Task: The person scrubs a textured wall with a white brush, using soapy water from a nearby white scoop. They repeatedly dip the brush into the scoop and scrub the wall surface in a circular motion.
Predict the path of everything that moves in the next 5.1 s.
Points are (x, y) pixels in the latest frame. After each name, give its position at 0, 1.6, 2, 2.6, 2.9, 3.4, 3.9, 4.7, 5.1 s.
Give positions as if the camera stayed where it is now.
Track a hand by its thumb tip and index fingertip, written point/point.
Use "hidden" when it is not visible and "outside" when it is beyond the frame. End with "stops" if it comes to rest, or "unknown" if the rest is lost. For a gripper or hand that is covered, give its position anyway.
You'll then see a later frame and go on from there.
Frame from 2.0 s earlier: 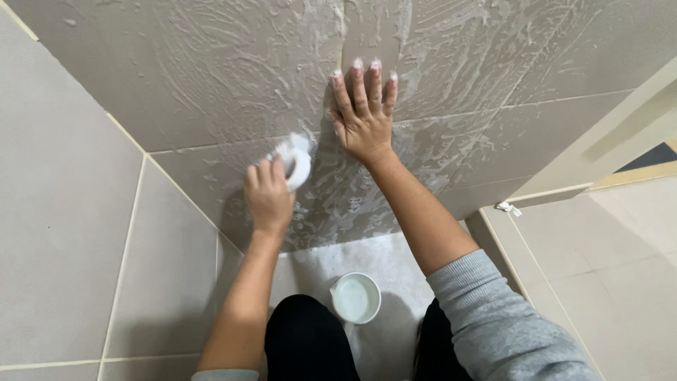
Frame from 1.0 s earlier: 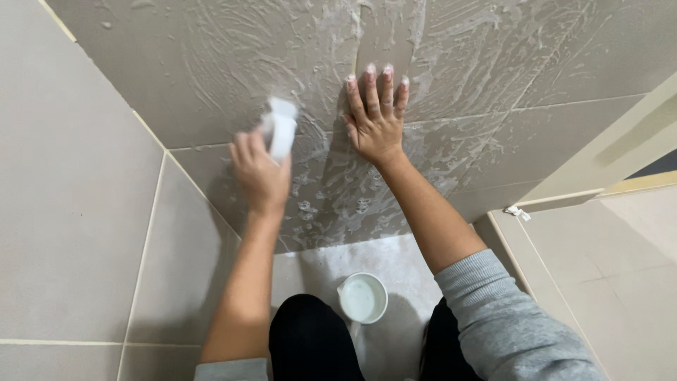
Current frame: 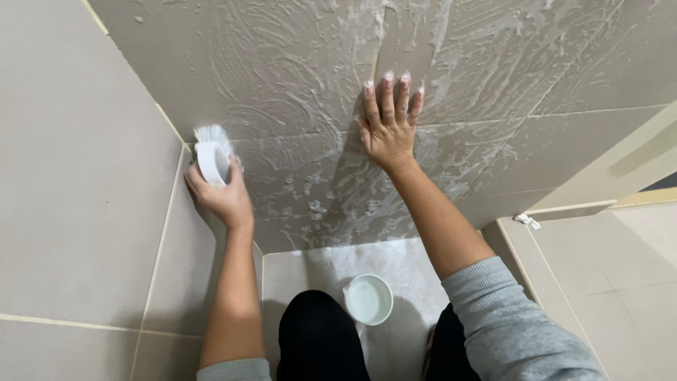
white scrub brush: (215, 155) hidden hidden (211, 91) (270, 126) (264, 157) (261, 169) (253, 168) (266, 167)
left hand: (232, 161)/(202, 161) outside outside (240, 99)/(197, 100) (286, 138)/(259, 132) (285, 160)/(254, 164) (281, 168)/(251, 176) (271, 167)/(240, 175) (287, 169)/(256, 176)
right hand: (356, 120)/(365, 85) (357, 126)/(362, 92) (356, 127)/(359, 94) (357, 140)/(358, 110) (358, 152)/(357, 124) (348, 154)/(364, 124) stops

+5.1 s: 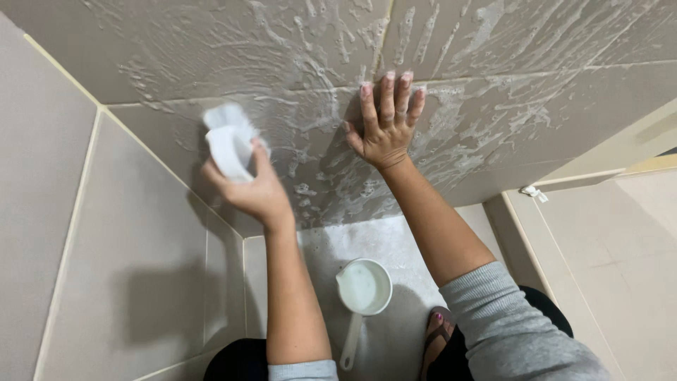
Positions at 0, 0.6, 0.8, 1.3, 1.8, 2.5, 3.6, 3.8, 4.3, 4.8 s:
white scrub brush: (232, 142) (255, 177) (230, 179) (243, 196) (264, 207) (266, 197) (284, 199) (278, 187) (292, 178) (280, 161)
left hand: (261, 143)/(219, 154) (269, 169)/(237, 182) (240, 171)/(212, 184) (248, 187)/(238, 196) (271, 198)/(253, 212) (273, 188)/(261, 201) (292, 193)/(270, 204) (289, 181)/(256, 201) (306, 173)/(284, 189) (295, 160)/(278, 175)
right hand: (344, 123)/(362, 84) (345, 125)/(364, 86) (346, 123)/(364, 86) (346, 126)/(364, 90) (346, 128)/(364, 89) (347, 130)/(361, 94) (346, 133)/(359, 98) (346, 135)/(358, 99) (345, 134)/(355, 101) (346, 136)/(353, 104)

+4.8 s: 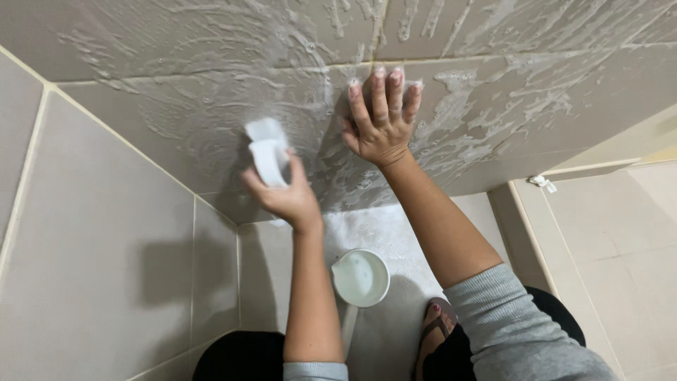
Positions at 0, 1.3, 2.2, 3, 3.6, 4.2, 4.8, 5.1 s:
white scrub brush: (269, 151) (258, 175) (337, 162) (301, 127) (359, 120) (339, 107) (299, 131) (346, 137)
left hand: (286, 151)/(266, 167) (278, 172)/(244, 187) (345, 162)/(325, 165) (321, 142)/(291, 141) (367, 129)/(348, 127) (357, 114)/(329, 120) (320, 137)/(292, 141) (361, 142)/(338, 143)
right hand: (344, 123)/(352, 87) (342, 126)/(348, 90) (349, 156)/(352, 128) (384, 141)/(400, 102) (379, 151)/(397, 101) (372, 154)/(397, 103) (378, 151)/(398, 101) (378, 152)/(398, 101)

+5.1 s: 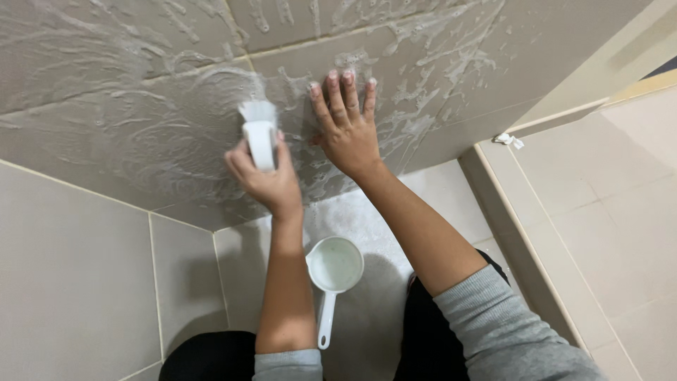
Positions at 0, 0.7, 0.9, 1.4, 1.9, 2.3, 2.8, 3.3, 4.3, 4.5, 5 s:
white scrub brush: (260, 133) (207, 172) (256, 167) (288, 164) (297, 158) (268, 159) (274, 167) (276, 183) (268, 191) (282, 175) (271, 180)
left hand: (279, 135)/(252, 141) (221, 163)/(199, 183) (270, 165)/(254, 175) (299, 166)/(279, 168) (305, 156)/(286, 158) (280, 157)/(262, 166) (286, 166)/(270, 173) (289, 180)/(273, 187) (277, 184)/(263, 195) (291, 174)/(275, 178) (283, 173)/(270, 186)
right hand: (315, 140)/(309, 88) (311, 141)/(316, 88) (311, 139)/(316, 87) (312, 142)/(318, 87) (314, 124)/(317, 88) (312, 139)/(317, 88) (312, 139)/(317, 88) (312, 142)/(318, 88) (310, 141)/(320, 90) (310, 139)/(320, 89) (291, 141)/(277, 119)

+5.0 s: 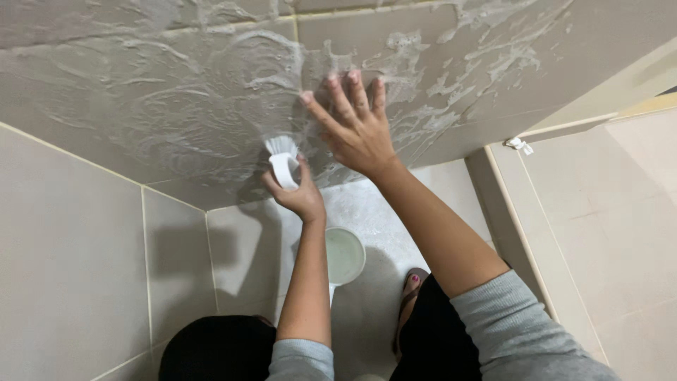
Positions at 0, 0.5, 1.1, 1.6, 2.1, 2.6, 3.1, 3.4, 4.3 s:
white scrub brush: (284, 163) (268, 174) (227, 181) (214, 184) (211, 186) (252, 170) (286, 164) (264, 176) (281, 168)
left hand: (297, 156)/(282, 168) (284, 164)/(254, 179) (239, 169)/(209, 191) (227, 173)/(196, 193) (221, 177)/(195, 195) (267, 162)/(239, 174) (297, 160)/(274, 165) (278, 173)/(253, 183) (298, 162)/(274, 170)

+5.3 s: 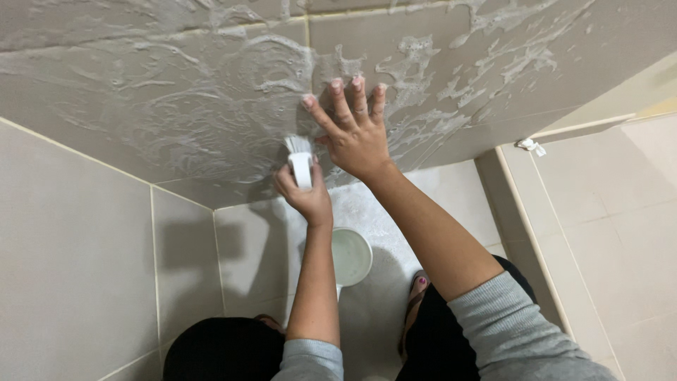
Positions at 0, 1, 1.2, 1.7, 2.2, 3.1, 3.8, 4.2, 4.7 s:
white scrub brush: (300, 162) (251, 84) (256, 91) (267, 93) (299, 37) (363, 11) (265, 71) (265, 70) (224, 89)
left hand: (314, 158)/(293, 166) (282, 94)/(236, 95) (288, 101)/(241, 102) (304, 105)/(263, 101) (252, 114)/(207, 70) (244, 120)/(190, 91) (251, 116)/(198, 81) (248, 118)/(195, 82) (267, 117)/(201, 84)
right hand: (311, 131)/(301, 99) (349, 134)/(352, 73) (290, 186)/(293, 110) (286, 127)/(297, 76) (314, 77)/(329, 36) (351, 53)/(390, 14) (270, 108)/(283, 78) (270, 109)/(286, 76) (233, 122)/(245, 98)

